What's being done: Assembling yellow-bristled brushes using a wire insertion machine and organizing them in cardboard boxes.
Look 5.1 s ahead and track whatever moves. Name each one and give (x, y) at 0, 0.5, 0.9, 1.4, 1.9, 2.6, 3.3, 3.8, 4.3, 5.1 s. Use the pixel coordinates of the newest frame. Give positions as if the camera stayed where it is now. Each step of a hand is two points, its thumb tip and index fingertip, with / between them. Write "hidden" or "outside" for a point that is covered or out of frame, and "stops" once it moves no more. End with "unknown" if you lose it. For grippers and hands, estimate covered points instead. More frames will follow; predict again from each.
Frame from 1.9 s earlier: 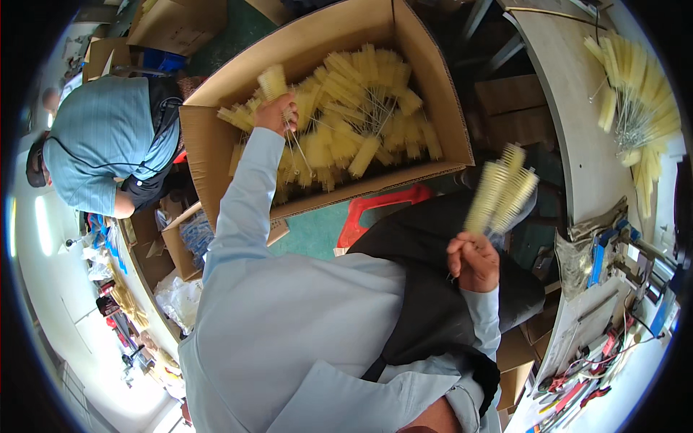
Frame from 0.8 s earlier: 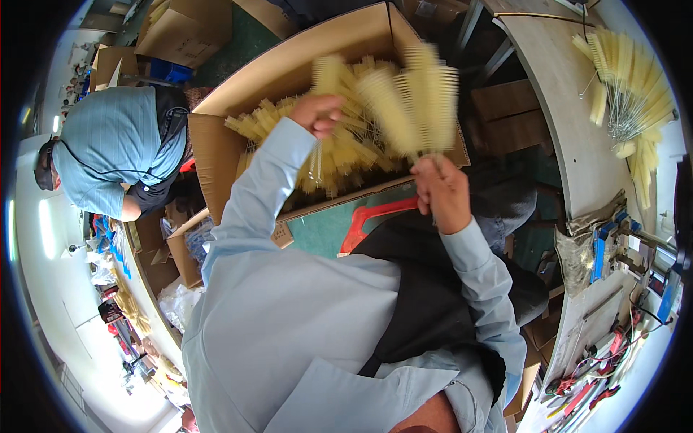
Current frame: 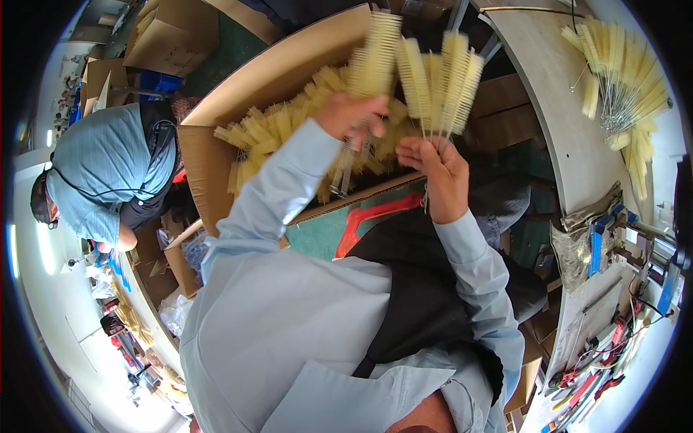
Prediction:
bunch of yellow bottle brushes: (440, 92) (450, 98) (478, 118) (470, 139) (484, 129) (422, 142) (460, 164) (483, 170) (479, 171) (483, 175)
small bunch of yellow bottle brushes: (371, 74) (391, 88) hidden hidden hidden hidden hidden hidden hidden hidden
yellow bottle brush: hidden hidden hidden hidden (356, 102) (431, 220) hidden hidden hidden hidden
left hand: (381, 97)/(381, 111) (415, 96)/(422, 106) (355, 118)/(355, 105) (338, 136)/(349, 124) (332, 114)/(337, 109) (400, 183)/(419, 175) (356, 99)/(354, 107) (361, 111)/(348, 110) (365, 107)/(340, 112) (367, 103)/(365, 105)
right hand: (427, 144)/(415, 144) (429, 148)/(420, 152) (461, 164)/(452, 169) (456, 186)/(448, 192) (456, 179)/(453, 185) (439, 198)/(429, 196) (449, 222)/(444, 223) (464, 223)/(458, 222) stops

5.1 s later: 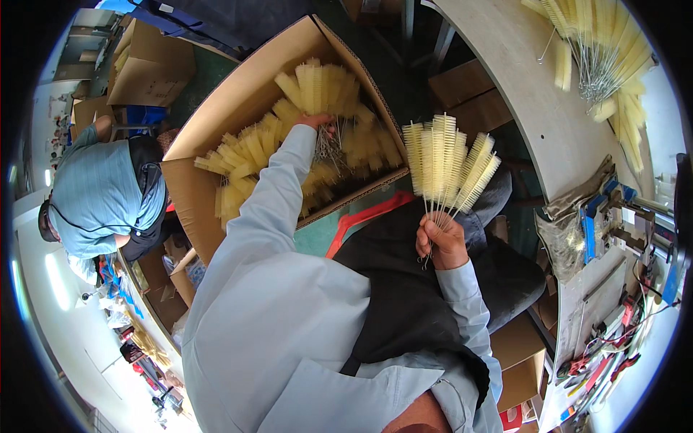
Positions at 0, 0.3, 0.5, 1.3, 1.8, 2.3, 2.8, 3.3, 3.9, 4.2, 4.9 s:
bunch of yellow bottle brushes: (447, 170) (447, 170) (452, 171) (460, 146) (491, 141) (487, 236) (483, 232) (541, 217) (558, 159) (585, 101) (593, 89)
bunch of yellow bottle brushes: (318, 95) (325, 102) (340, 100) (303, 100) (393, 96) hidden hidden hidden hidden hidden hidden
left hand: (330, 113)/(329, 114) (345, 117)/(331, 118) (364, 129)/(331, 120) (313, 140)/(314, 143) (412, 171)/(417, 159) (433, 280)/(447, 271) (442, 292)/(460, 289) (524, 274)/(518, 273) (538, 226)/(528, 231) (572, 170)/(567, 167) (579, 138)/(574, 143)
right hand: (430, 220)/(424, 223) (430, 221)/(423, 223) (433, 221)/(427, 223) (425, 206)/(418, 205) (425, 183)/(416, 177) (444, 293)/(436, 288) (418, 285)/(424, 265) (526, 271)/(510, 272) (523, 246)/(506, 227) (423, 204)/(423, 203) (425, 203)/(424, 203)

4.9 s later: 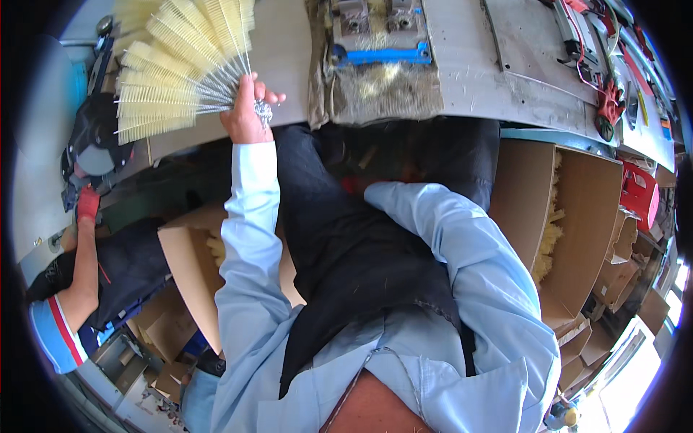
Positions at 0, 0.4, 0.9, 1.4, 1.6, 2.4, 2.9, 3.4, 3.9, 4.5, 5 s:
bunch of yellow bottle brushes: (189, 70) (229, 147) (250, 172) (208, 169) (189, 146) (183, 99) (186, 88) (186, 79) (188, 76) (189, 81) (187, 73)
yellow bottle brush: hidden (284, 88) (325, 107) (374, 61) (361, 43) (359, 162) (370, 45) outside (325, 14) (541, 93) (550, 102)
left hand: (246, 77)/(256, 79) (293, 169)/(299, 166) (333, 196)/(338, 192) (280, 172)/(289, 171) (260, 145)/(272, 144) (243, 88)/(250, 86) (251, 88)/(260, 87) (253, 85)/(259, 84) (255, 85)/(258, 84) (247, 89)/(250, 89) (246, 84)/(251, 87)
right hand: (348, 193)/(351, 192) (333, 146)/(333, 145) (320, 147)/(332, 141) (374, 74)/(357, 87) (360, 51)/(346, 68) (359, 170)/(351, 185) (363, 53)/(349, 70) (364, 13)/(332, 40) (313, 48)/(307, 56) (324, 125)/(327, 134) (529, 85)/(538, 92)

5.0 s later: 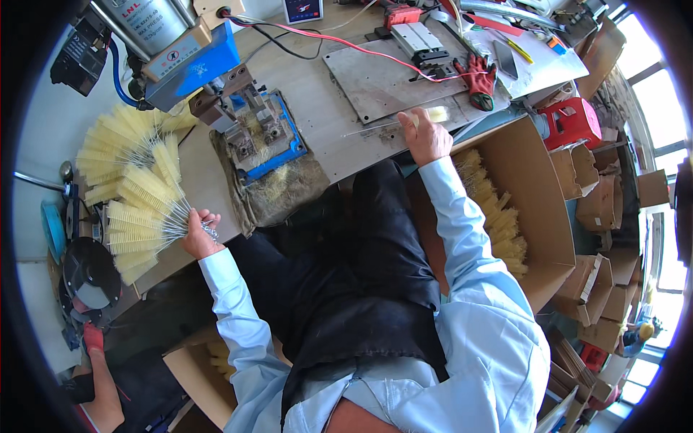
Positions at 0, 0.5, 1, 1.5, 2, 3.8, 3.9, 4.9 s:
bunch of yellow bottle brushes: (146, 208) (146, 208) (150, 210) (148, 209) (163, 206) (161, 197) (160, 198) (169, 187)
yellow bottle brush: (420, 117) (392, 139) (283, 158) (271, 136) (312, 113) (314, 86) stops
yellow bottle brush: hidden hidden hidden hidden hidden (227, 159) (226, 163) (253, 197)
left hand: (193, 209)/(197, 210) (194, 207)/(199, 209) (196, 209)/(201, 209) (194, 209)/(198, 208) (214, 206)/(214, 206) (211, 192)/(216, 192) (211, 193)/(215, 193) (227, 189)/(230, 184)
right hand: (402, 114)/(416, 113) (393, 151)/(396, 141) (298, 154)/(299, 172) (280, 125)/(280, 140) (318, 108)/(312, 123) (227, 149)/(223, 166) (226, 157)/(224, 173) (260, 186)/(261, 206)

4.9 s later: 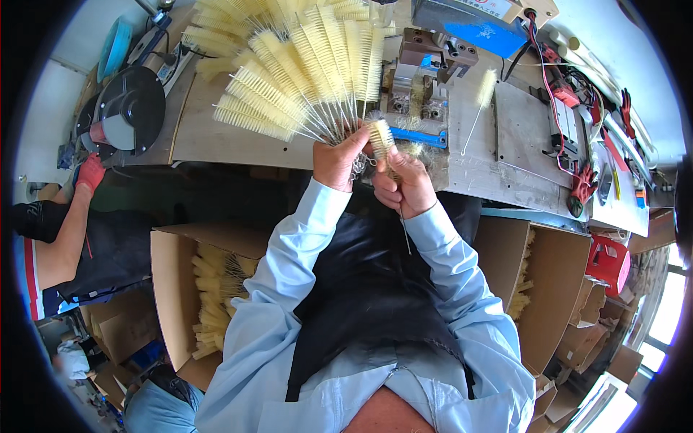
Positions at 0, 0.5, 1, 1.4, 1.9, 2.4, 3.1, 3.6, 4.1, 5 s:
bunch of yellow bottle brushes: (303, 81) (272, 91) (273, 86) (276, 86) (276, 88) (277, 88) (280, 85) (276, 86) (284, 101) (274, 82)
yellow bottle brush: (384, 152) (441, 116) (443, 116) (442, 119) (438, 122) (438, 127) (444, 119) (460, 117) (480, 119) (480, 119)
yellow bottle brush: hidden hidden hidden hidden hidden hidden hidden hidden (349, 92) (398, 80)
left hand: (365, 127)/(368, 125) (326, 114)/(327, 117) (328, 113)/(329, 117) (331, 114)/(332, 116) (332, 114)/(335, 115) (332, 115)/(335, 118) (332, 117)/(332, 115) (332, 116)/(331, 115) (342, 144)/(343, 143) (339, 116)/(342, 124)
right hand: (398, 148)/(386, 166) (444, 114)/(432, 128) (444, 103)/(434, 116) (442, 110)/(433, 122) (441, 110)/(433, 122) (441, 111)/(430, 123) (443, 111)/(431, 122) (462, 113)/(448, 125) (388, 106)/(387, 106) (429, 82)/(390, 97)

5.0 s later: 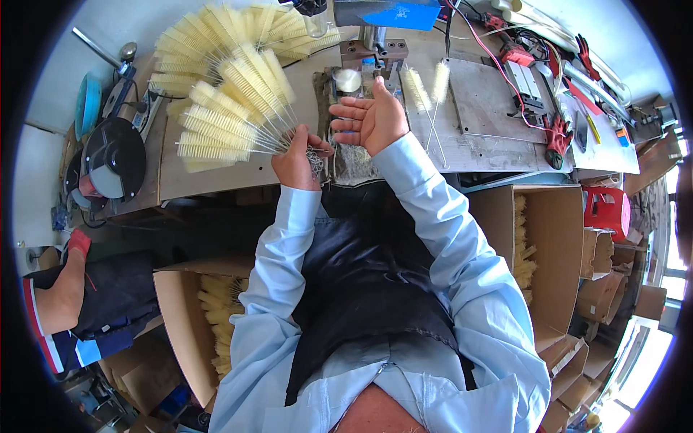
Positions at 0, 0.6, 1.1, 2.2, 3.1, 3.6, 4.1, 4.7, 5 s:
bunch of yellow bottle brushes: (238, 108) (249, 106) (250, 108) (251, 110) (241, 148) (245, 112) (248, 116) (244, 117) (240, 117)
yellow bottle brush: (348, 81) (362, 108) (385, 103) (438, 93) (421, 111) stops
yellow bottle brush: hidden hidden hidden hidden (354, 111) (352, 94) (309, 105) (340, 130) (336, 153)
left hand: (302, 127)/(307, 134) (303, 133)/(306, 134) (305, 133)/(303, 134) (307, 133)/(305, 132) (307, 171)/(313, 176) (299, 134)/(308, 138) (311, 138)/(314, 141) (308, 134)/(310, 135) (315, 137)/(312, 136)
right hand: (378, 77)/(346, 100) (366, 111)/(352, 125) (386, 107)/(375, 121) (429, 93)/(428, 104) (353, 111)/(344, 125) (378, 76)/(347, 99) (327, 92)/(318, 111) (354, 153)/(356, 157) (346, 172)/(354, 170)

